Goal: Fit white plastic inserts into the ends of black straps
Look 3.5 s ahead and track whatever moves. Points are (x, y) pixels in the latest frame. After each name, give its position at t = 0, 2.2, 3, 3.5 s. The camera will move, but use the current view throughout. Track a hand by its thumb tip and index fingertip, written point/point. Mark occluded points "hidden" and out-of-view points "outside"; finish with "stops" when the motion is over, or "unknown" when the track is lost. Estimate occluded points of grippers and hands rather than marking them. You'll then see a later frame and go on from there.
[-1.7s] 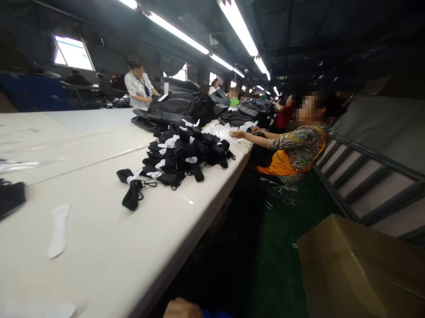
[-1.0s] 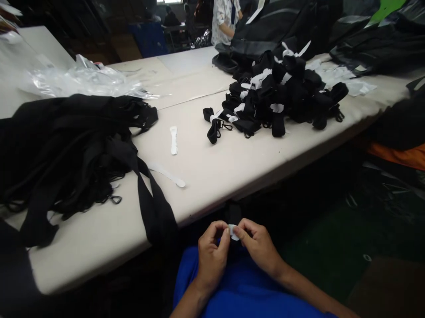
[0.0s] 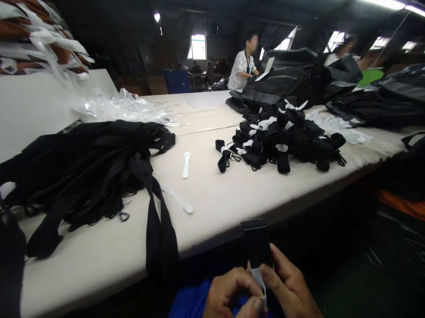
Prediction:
black strap with metal slider: (161, 238) (190, 273) (133, 273) (137, 260)
left hand: (258, 299)/(259, 301) (139, 237)/(149, 223) outside unknown
right hand: (263, 262)/(250, 250) (231, 269)/(231, 279) (230, 313)/(222, 299) (245, 270)/(230, 246)

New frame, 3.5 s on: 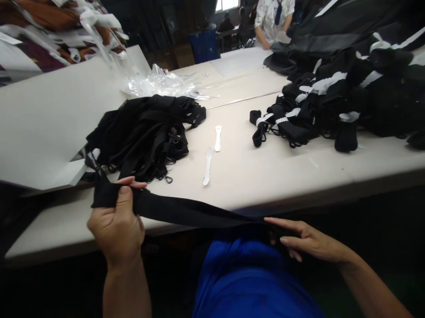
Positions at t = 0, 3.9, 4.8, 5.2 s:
black strap with metal slider: (183, 212) (173, 212) (252, 233) (294, 201)
right hand: (280, 241)/(263, 218) (275, 257)/(265, 239) (306, 184)/(300, 178) (289, 190)/(279, 180)

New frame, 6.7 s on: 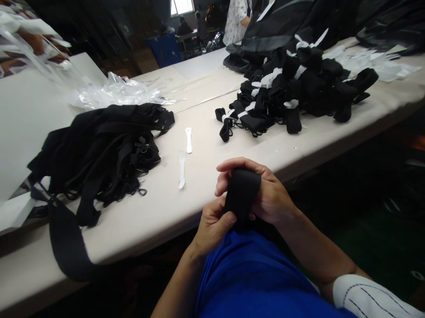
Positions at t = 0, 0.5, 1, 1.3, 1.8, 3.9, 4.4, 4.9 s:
black strap with metal slider: (242, 194) (267, 198) (234, 215) (224, 218) (226, 197) hidden hidden (200, 185)
translucent white plastic tie: (181, 170) (181, 170) (181, 170) (181, 170) (181, 170) hidden hidden (193, 180)
left hand: (237, 215)/(241, 212) (253, 257)/(256, 262) (241, 226)/(250, 216) (223, 195)/(230, 195) (218, 213)/(209, 193) unknown
right hand: (234, 176)/(219, 169) (287, 141)/(279, 132) (229, 224)/(219, 212) (232, 214)/(217, 207) (216, 210)/(211, 205) unknown

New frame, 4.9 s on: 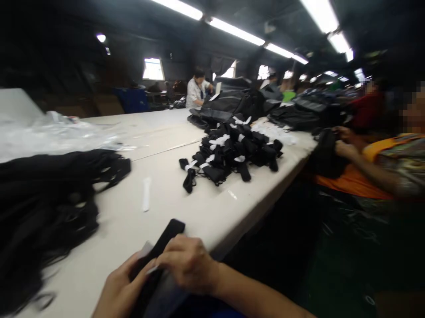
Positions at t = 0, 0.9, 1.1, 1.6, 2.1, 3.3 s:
black strap with metal slider: (156, 263) (158, 272) (155, 276) (153, 278) (152, 274) (102, 266)
right hand: (161, 269)/(147, 269) (150, 252)/(153, 259) (152, 255)/(152, 261) (149, 255)/(150, 260) (154, 252)/(154, 251) (160, 212)/(164, 208)

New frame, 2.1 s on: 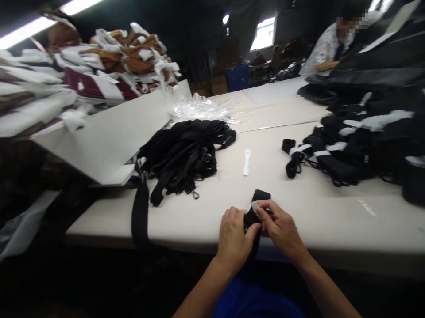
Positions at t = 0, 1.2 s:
black strap with metal slider: (254, 223) (225, 195)
left hand: (258, 223)/(253, 218) (230, 184)/(226, 181)
right hand: (260, 208)/(257, 208) (265, 180)/(265, 179)

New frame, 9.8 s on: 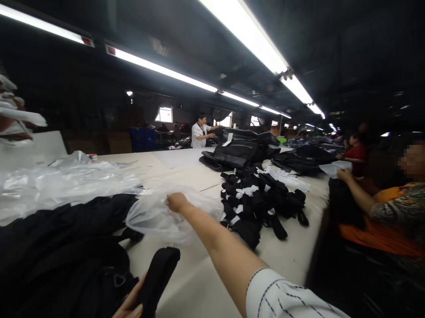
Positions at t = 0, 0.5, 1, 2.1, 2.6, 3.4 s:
black strap with metal slider: hidden hidden outside outside outside (153, 313)
clear plastic bag of white ties: (171, 216) (174, 223) (178, 233) stops
handful of white plastic ties: hidden hidden (170, 266) outside stops
white plastic tie: hidden hidden hidden hidden (214, 253) (230, 255)

